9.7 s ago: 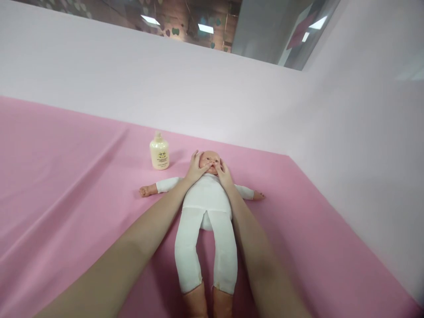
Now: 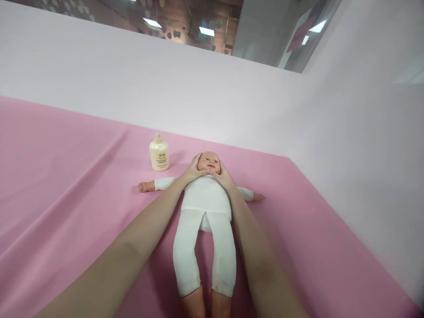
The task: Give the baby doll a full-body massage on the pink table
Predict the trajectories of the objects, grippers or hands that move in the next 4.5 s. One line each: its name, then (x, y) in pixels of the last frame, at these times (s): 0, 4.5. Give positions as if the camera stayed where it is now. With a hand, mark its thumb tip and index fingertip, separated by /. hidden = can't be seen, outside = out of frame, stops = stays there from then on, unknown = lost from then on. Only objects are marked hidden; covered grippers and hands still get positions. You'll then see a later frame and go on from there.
left hand: (208, 169)/(201, 152) (234, 191)/(237, 188)

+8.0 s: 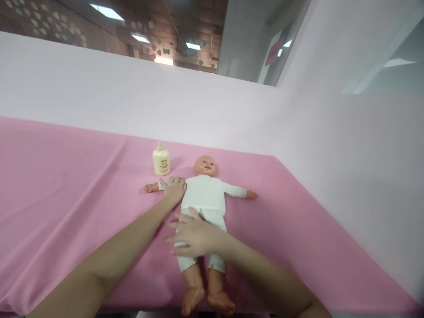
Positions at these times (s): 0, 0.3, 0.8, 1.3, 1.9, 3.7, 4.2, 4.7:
left hand: (185, 183)/(185, 181) (185, 183)/(185, 181) (194, 184)/(194, 180) (230, 235)/(233, 221) (206, 191)/(211, 187) (156, 175)/(144, 174) (172, 172)/(173, 169) (177, 175)/(171, 166)
right hand: (172, 252)/(167, 242) (182, 224)/(178, 217) (214, 186)/(215, 177) (214, 185)/(215, 177) (215, 187)/(215, 178) (254, 183)/(258, 181) (240, 180)/(244, 175) (240, 181)/(251, 172)

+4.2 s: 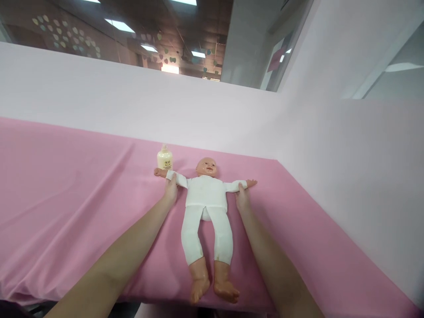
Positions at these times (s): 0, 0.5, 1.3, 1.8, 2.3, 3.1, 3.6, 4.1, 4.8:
left hand: (174, 172)/(175, 170) (179, 176)/(174, 167) (190, 183)/(193, 171) unknown
right hand: (240, 181)/(244, 177) (239, 182)/(250, 174) (226, 187)/(227, 176) (243, 182)/(254, 175) (229, 187)/(227, 176) (226, 187)/(224, 176) (231, 184)/(236, 173) (239, 185)/(248, 175) (233, 185)/(239, 173)

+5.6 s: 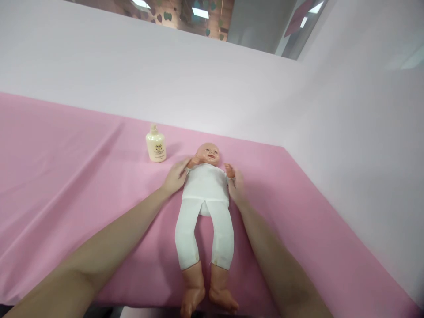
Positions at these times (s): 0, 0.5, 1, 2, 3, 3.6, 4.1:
left hand: (188, 170)/(192, 158) (173, 162)/(165, 150) (175, 160)/(169, 148) (167, 160)/(163, 154) (172, 159)/(171, 154) (187, 166)/(187, 158) (185, 164)/(185, 156)
right hand: (229, 179)/(228, 164) (242, 176)/(253, 163) (239, 174)/(251, 161) unknown

